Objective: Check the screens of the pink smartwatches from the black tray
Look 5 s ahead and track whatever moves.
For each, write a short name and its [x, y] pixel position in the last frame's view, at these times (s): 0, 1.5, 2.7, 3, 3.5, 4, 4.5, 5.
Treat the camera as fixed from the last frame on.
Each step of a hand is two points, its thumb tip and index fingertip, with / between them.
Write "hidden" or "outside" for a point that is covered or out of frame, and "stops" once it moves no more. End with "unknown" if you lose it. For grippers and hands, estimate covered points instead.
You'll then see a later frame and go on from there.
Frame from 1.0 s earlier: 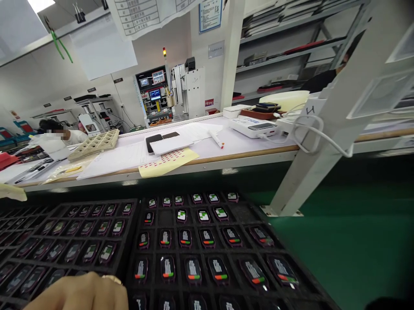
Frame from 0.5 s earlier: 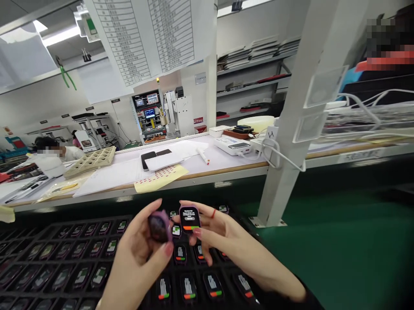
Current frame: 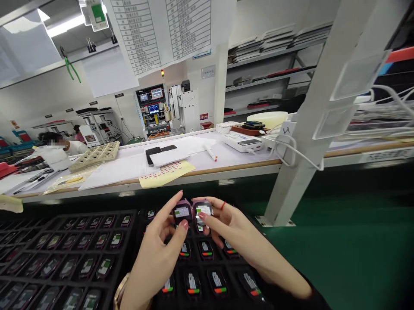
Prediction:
pink smartwatch: [182, 213] [178, 211] [167, 207] [164, 206] [165, 206] [168, 206] [177, 208] [161, 203]
pink smartwatch: [202, 211] [199, 210] [206, 202] [215, 195] [217, 195] [216, 198] [210, 203] [209, 204]
left hand: [187, 220]/[179, 193] [186, 218]/[176, 192] [180, 213]/[163, 187] [177, 210]/[157, 185] [178, 212]/[163, 188] [179, 214]/[166, 189] [185, 217]/[176, 191] [169, 208]/[159, 188]
right hand: [193, 210]/[190, 202] [198, 212]/[189, 200] [213, 196]/[198, 187] [223, 188]/[207, 181] [225, 187]/[209, 182] [223, 189]/[207, 186] [215, 194]/[201, 191] [212, 194]/[198, 192]

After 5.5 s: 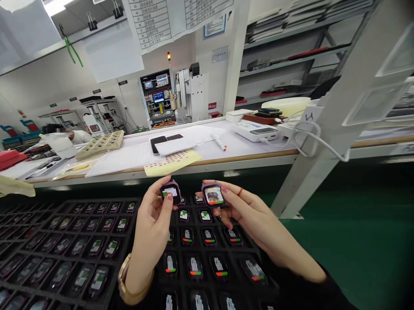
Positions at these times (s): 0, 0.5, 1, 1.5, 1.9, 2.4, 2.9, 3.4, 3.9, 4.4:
pink smartwatch: [213, 195] [234, 181] [282, 168] [273, 172] [263, 174] [252, 178] [250, 177] [249, 178] [241, 182] [240, 181]
left hand: [172, 193]/[169, 177] [181, 196]/[172, 176] stops
right hand: [218, 185]/[203, 182] [244, 173]/[225, 168] [294, 160]/[269, 155] [286, 166]/[263, 158] [276, 165]/[253, 160] [264, 169]/[243, 163] [263, 169]/[242, 164] [262, 171]/[240, 164] [255, 171]/[231, 167] [253, 171]/[230, 169]

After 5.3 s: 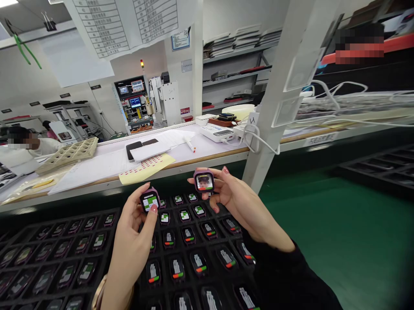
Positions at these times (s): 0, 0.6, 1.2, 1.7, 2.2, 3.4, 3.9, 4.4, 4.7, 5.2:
pink smartwatch: [204, 181] [204, 182] [203, 182] [200, 183] [188, 189] [190, 190] [191, 188] [207, 177] [206, 178] [204, 179]
right hand: [219, 164]/[195, 170] [216, 166]/[195, 171] [214, 167]/[194, 171] [207, 174]/[193, 171] [196, 180]/[181, 177] [196, 180]/[180, 177] [198, 179]/[182, 177] [213, 169]/[200, 165] [215, 170]/[200, 166] [213, 172]/[197, 168]

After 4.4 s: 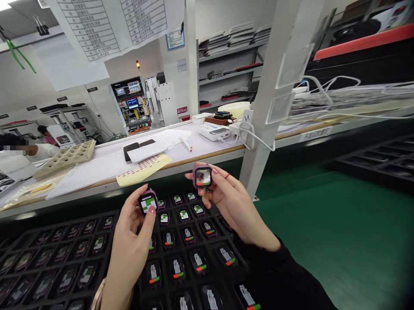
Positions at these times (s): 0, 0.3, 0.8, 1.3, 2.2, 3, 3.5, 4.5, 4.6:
pink smartwatch: [148, 202] [148, 203] [148, 203] [151, 204] [153, 206] [157, 207] [156, 205] [152, 207] [149, 208]
pink smartwatch: [202, 177] [202, 177] [199, 179] [185, 187] [180, 195] [180, 197] [180, 196] [195, 185] [209, 187]
left hand: [152, 206]/[145, 188] [153, 205]/[147, 187] [152, 205]/[147, 187] [157, 206]/[149, 188] [160, 208]/[153, 192] [148, 202]/[155, 191] [165, 212]/[156, 190] [160, 213]/[151, 192] [157, 215]/[147, 195]
right hand: [208, 168]/[195, 165] [209, 169]/[196, 166] [208, 171]/[192, 168] [185, 192]/[177, 177] [180, 199]/[173, 184] [179, 194]/[173, 188] [176, 203]/[172, 185] [190, 199]/[189, 170] [204, 199]/[198, 175]

